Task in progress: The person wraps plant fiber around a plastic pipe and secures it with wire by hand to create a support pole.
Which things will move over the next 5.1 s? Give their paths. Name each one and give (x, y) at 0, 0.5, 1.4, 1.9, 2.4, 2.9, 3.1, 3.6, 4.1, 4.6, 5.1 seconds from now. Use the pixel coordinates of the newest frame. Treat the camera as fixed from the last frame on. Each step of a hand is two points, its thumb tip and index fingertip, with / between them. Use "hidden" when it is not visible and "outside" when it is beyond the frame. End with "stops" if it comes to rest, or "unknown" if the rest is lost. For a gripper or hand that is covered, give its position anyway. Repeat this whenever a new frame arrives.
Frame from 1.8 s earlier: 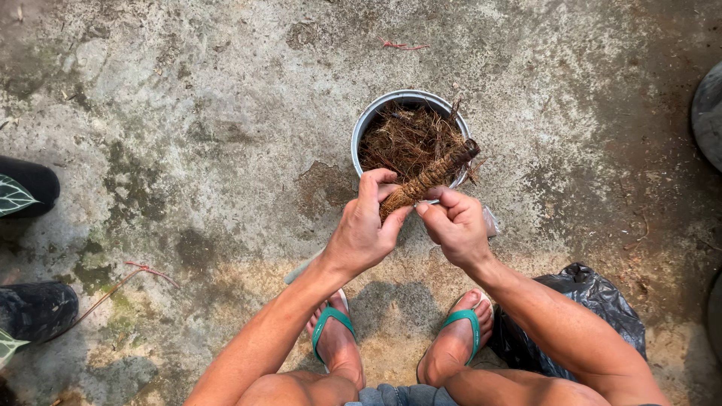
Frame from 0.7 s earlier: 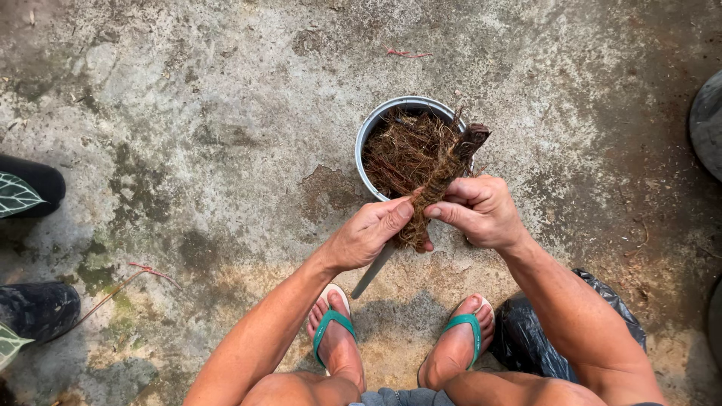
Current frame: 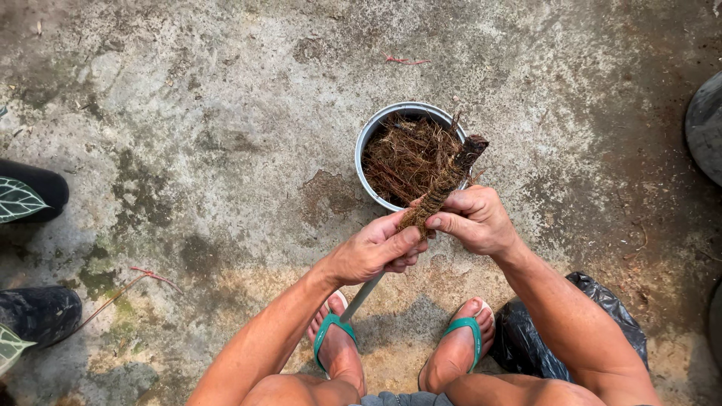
fiber-wrapped plastic pipe: (417, 218) (413, 215) (408, 205) (415, 212) (419, 218) (431, 233) (431, 244) (426, 232) (413, 220) (393, 213) (391, 213)
left hand: (411, 232)/(433, 228) (407, 228)/(423, 238) (403, 224)/(403, 190) (422, 235)/(411, 196) (411, 212)/(413, 222) (418, 233)/(418, 241) (423, 245)/(423, 249) (417, 238)/(420, 238) (423, 226)/(418, 208) (415, 223)/(402, 206) (411, 221)/(400, 201)
right hand: (430, 220)/(422, 211) (438, 218)/(437, 218) (422, 220)/(429, 221) (430, 210)/(442, 217) (430, 219)/(447, 225) (448, 225)/(441, 224) (438, 223)/(431, 225) (445, 221)/(440, 222) (450, 233)/(451, 236) (438, 237)/(437, 230) (438, 241)/(438, 230)

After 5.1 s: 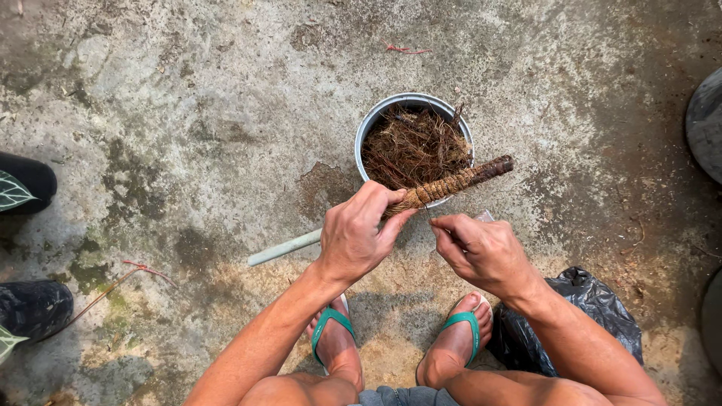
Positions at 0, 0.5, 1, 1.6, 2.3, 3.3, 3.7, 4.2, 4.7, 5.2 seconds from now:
fiber-wrapped plastic pipe: (393, 206) (412, 234) (409, 251) (404, 220) (385, 224) (407, 247) (401, 212) (397, 212) (394, 222) (391, 240)
thin dark wire: (429, 213) (441, 213) (444, 225) (437, 226) (429, 226) (425, 222) (424, 221) (422, 219) (422, 227) hidden
left hand: (412, 215)/(402, 194) (428, 248)/(430, 231) (429, 268)/(436, 252) (414, 233)/(412, 216) (417, 234)/(412, 219) (426, 264)/(425, 247) (408, 221)/(413, 190) (407, 221)/(411, 193) (414, 230)/(414, 202) (423, 253)/(417, 230)
right hand: (438, 235)/(439, 224) (446, 199)/(438, 193) (444, 204)/(439, 196) (438, 231)/(431, 229) (451, 259)/(437, 233) (436, 236)/(431, 236) (433, 231)/(420, 232) (437, 233)/(426, 225) (433, 252)/(429, 234) (448, 247)/(427, 228)

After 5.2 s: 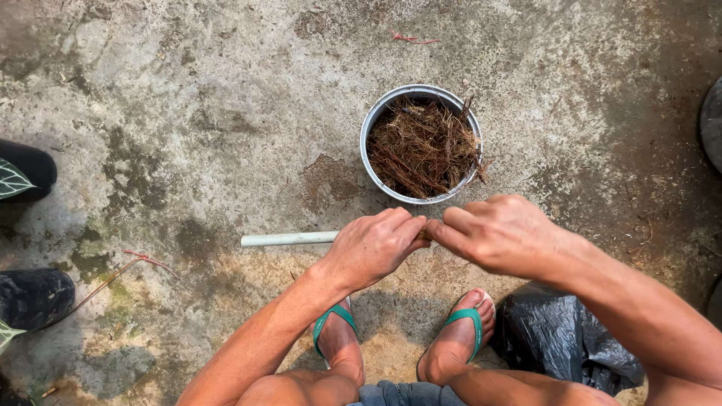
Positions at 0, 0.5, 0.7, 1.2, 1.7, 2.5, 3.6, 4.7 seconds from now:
fiber-wrapped plastic pipe: (395, 233) (423, 240) (421, 210) (419, 206) (413, 200) (405, 199) (398, 201) (397, 201)
left hand: (427, 247)/(422, 223) (429, 258)/(427, 233) (419, 221)/(413, 198) (401, 202)/(409, 198) (412, 215)/(404, 198) (410, 215)/(399, 193) (414, 207)/(400, 182) (416, 207)/(406, 183)
right hand: (453, 241)/(432, 221) (439, 223)/(436, 221) (440, 213)/(431, 208) (432, 217)/(436, 215) (421, 212)/(430, 207) (438, 213)/(433, 211) (429, 208)/(426, 209) (431, 213)/(426, 208)

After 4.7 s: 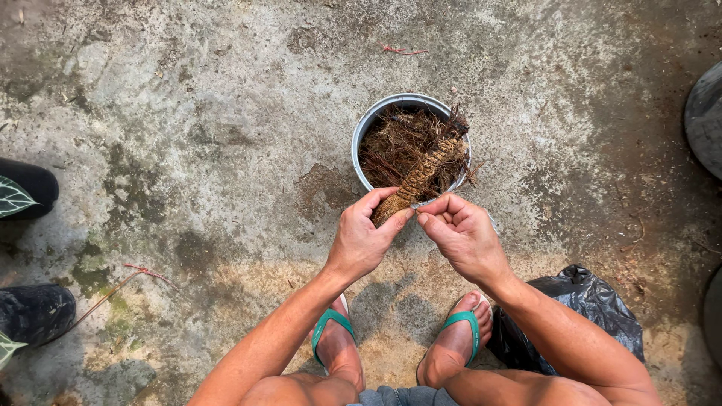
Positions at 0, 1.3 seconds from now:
left hand: (409, 213)/(399, 190) (393, 208)/(398, 211)

